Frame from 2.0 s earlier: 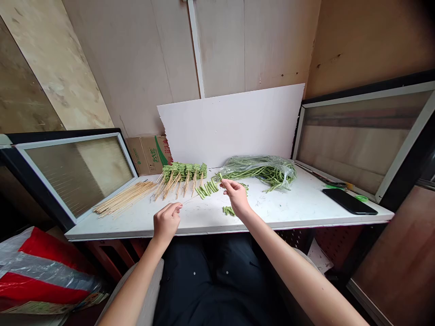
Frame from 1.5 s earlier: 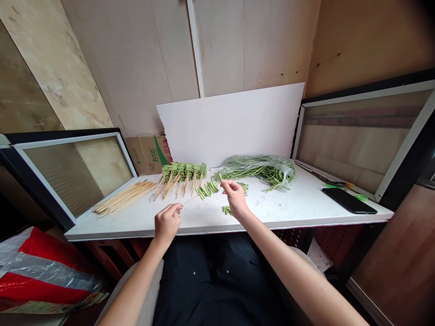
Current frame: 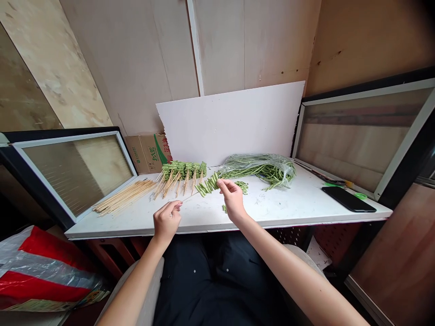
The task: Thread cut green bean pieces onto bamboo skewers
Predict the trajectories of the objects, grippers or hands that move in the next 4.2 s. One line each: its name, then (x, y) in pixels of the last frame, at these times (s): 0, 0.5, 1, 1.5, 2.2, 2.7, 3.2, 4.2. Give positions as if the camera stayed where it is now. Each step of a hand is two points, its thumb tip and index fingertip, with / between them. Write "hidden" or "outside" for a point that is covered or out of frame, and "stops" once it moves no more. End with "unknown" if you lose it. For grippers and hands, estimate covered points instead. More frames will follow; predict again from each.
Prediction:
cut green bean piece: hidden hidden hidden hidden (231, 193) (227, 181) (224, 180) (224, 180)
right hand: (218, 181)/(217, 183) (216, 181)/(214, 181) (226, 198)/(236, 198) (232, 211)/(238, 209) (227, 194)/(232, 196) (228, 179)/(227, 186) (225, 180)/(224, 184) (226, 180)/(224, 184)

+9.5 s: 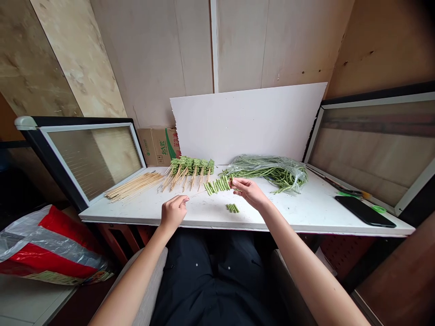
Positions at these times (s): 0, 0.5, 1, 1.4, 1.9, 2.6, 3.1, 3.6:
left hand: (178, 204)/(188, 201) (178, 204)/(188, 201) (176, 204)/(187, 201) (177, 205)/(187, 202) (176, 204)/(187, 201) (176, 204)/(186, 201) (189, 203)/(194, 205) (190, 204)/(194, 205)

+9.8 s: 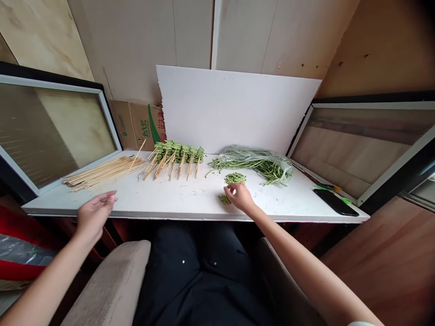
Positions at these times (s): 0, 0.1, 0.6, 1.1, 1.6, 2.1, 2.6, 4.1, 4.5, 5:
thin bamboo skewer: (131, 166) (139, 175) (159, 186) (180, 196) (199, 202) (207, 192) (205, 196) stops
cut green bean piece: hidden hidden (229, 200) (233, 186) (226, 185) (231, 183) (230, 184) (232, 185) stops
left hand: (119, 198)/(116, 194) (131, 204)/(129, 200) (151, 210)/(151, 208) (164, 223)/(164, 220) (171, 227)/(174, 224) (185, 207)/(188, 206) (182, 210)/(185, 210) stops
right hand: (225, 188)/(226, 194) (229, 192)/(230, 196) (228, 201)/(231, 204) (232, 186)/(232, 184) (229, 186)/(225, 187) (237, 182)/(236, 180) (235, 183)/(232, 182) stops

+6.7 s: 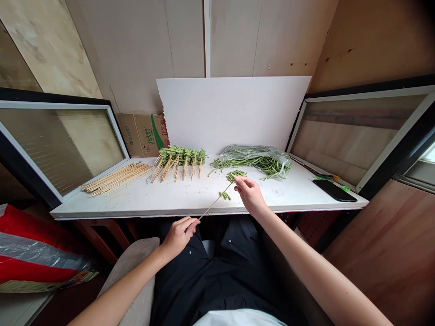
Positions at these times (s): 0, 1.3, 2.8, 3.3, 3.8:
thin bamboo skewer: (216, 200) (212, 206) (213, 183) (213, 191) (214, 192)
cut green bean piece: (235, 180) (213, 198) (213, 182) (213, 191) (214, 192)
left hand: (196, 223)/(200, 225) (207, 225)/(208, 227) (196, 195)/(199, 195) (196, 200)/(197, 201) (196, 200)/(197, 202)
right hand: (235, 178)/(234, 181) (214, 199)/(214, 200) (235, 183)/(234, 182) stops

